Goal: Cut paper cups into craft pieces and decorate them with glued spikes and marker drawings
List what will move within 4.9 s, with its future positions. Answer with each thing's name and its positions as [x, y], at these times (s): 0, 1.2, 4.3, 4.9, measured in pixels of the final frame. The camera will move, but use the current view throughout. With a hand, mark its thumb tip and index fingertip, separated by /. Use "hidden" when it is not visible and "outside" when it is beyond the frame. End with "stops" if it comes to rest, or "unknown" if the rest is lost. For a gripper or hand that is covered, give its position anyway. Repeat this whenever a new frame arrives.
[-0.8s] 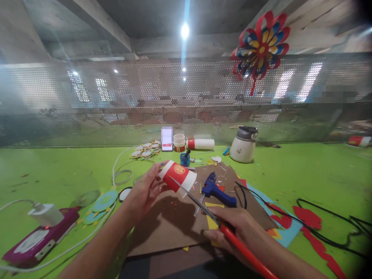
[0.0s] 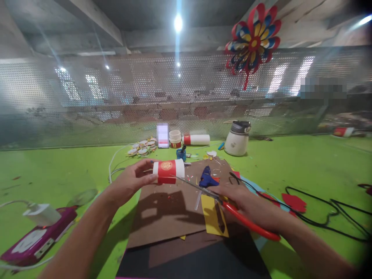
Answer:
red and white paper cup: [169, 171] [165, 159] [173, 158] [177, 163]
large scissors with red and yellow handles: [220, 201] [224, 187] [215, 203] [213, 206]
left hand: [158, 176]/[160, 165] [163, 169]/[154, 159] [170, 174]/[160, 158] [172, 172]/[168, 163]
right hand: [223, 205]/[204, 193] [233, 194]/[215, 179] [226, 229]/[206, 213] [219, 228]/[204, 220]

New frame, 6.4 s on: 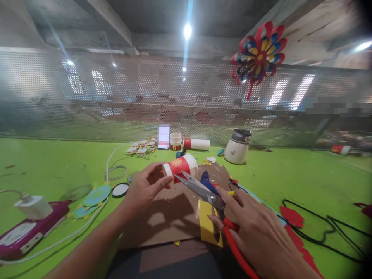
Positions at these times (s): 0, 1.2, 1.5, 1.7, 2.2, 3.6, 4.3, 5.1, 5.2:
large scissors with red and yellow handles: [218, 205] [217, 210] [216, 208] [217, 209] [218, 211] [218, 216] [218, 215] stops
left hand: [173, 176]/[171, 168] [179, 182]/[170, 180] [180, 181]/[170, 174] [181, 182]/[170, 172] [180, 183]/[171, 174] [182, 185]/[172, 170] [171, 171]/[176, 175] [174, 178]/[175, 177] [175, 178]/[176, 176]
right hand: [224, 214]/[216, 190] [231, 216]/[211, 196] [231, 219]/[211, 196] [232, 216]/[212, 197] [227, 212]/[213, 202] [220, 213]/[208, 211] [222, 212]/[209, 211] [225, 215]/[210, 203] [226, 215]/[211, 206]

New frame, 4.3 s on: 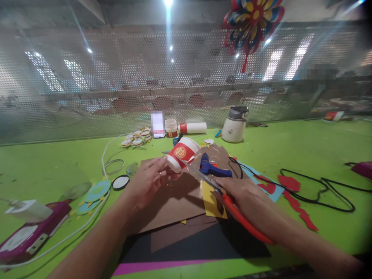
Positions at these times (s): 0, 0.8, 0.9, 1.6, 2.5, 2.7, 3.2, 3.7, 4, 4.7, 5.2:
left hand: [168, 156]/[174, 160] [173, 164]/[174, 162] [173, 163]/[174, 161] [173, 163]/[170, 159] [173, 161]/[169, 159] [172, 161]/[170, 158] [174, 163]/[171, 159] [175, 162]/[171, 158] [175, 162]/[170, 156] [176, 162]/[173, 155] [180, 165]/[174, 154]
right hand: [224, 189]/[212, 189] [227, 191]/[211, 182] [228, 191]/[213, 185] [226, 190]/[213, 186] [214, 194]/[206, 196] [213, 194]/[205, 194] [209, 194]/[207, 197] [209, 195]/[212, 203] [209, 193]/[204, 195] [209, 196]/[210, 200] [208, 194]/[208, 198]

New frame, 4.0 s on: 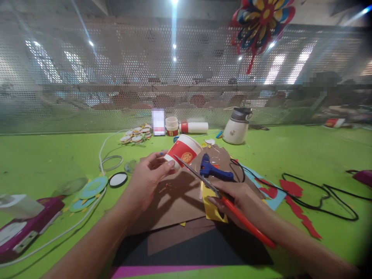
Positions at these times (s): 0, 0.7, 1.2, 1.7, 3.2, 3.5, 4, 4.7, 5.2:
right hand: [210, 195]/[205, 197] [211, 198]/[211, 203] [210, 196]/[210, 200] [214, 197]/[205, 198] [212, 196]/[210, 200] [212, 197]/[217, 206] [214, 195]/[211, 203] [211, 199]/[214, 207] [209, 196]/[208, 199]

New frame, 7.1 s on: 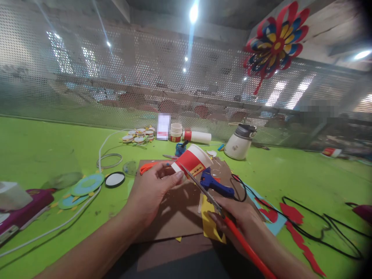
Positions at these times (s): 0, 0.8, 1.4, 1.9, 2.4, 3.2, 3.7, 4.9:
right hand: [213, 212]/[205, 209] [213, 211]/[206, 211] [214, 212]/[214, 221] [214, 213]/[213, 222] [214, 211]/[210, 215] [219, 219]/[218, 225] [221, 219]/[207, 211] [220, 218]/[211, 216]

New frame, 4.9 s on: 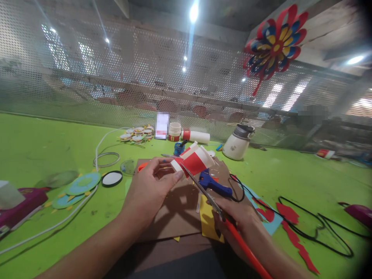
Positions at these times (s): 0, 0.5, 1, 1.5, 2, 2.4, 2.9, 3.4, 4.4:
red and white paper cup: [191, 162] [188, 160] [190, 162] [191, 163] [188, 161] [189, 160] [189, 161] [188, 161] [180, 175]
large scissors with red and yellow handles: [221, 214] [220, 212] [221, 214] [221, 215] [219, 213] [220, 214] [220, 215] [218, 212] [218, 202]
right hand: [218, 217]/[209, 215] [221, 219]/[203, 205] [220, 219]/[204, 210] [220, 220]/[204, 209] [218, 219]/[203, 210] [218, 219]/[204, 209] [222, 223]/[205, 214] [218, 219]/[202, 203] [213, 203]/[209, 194]

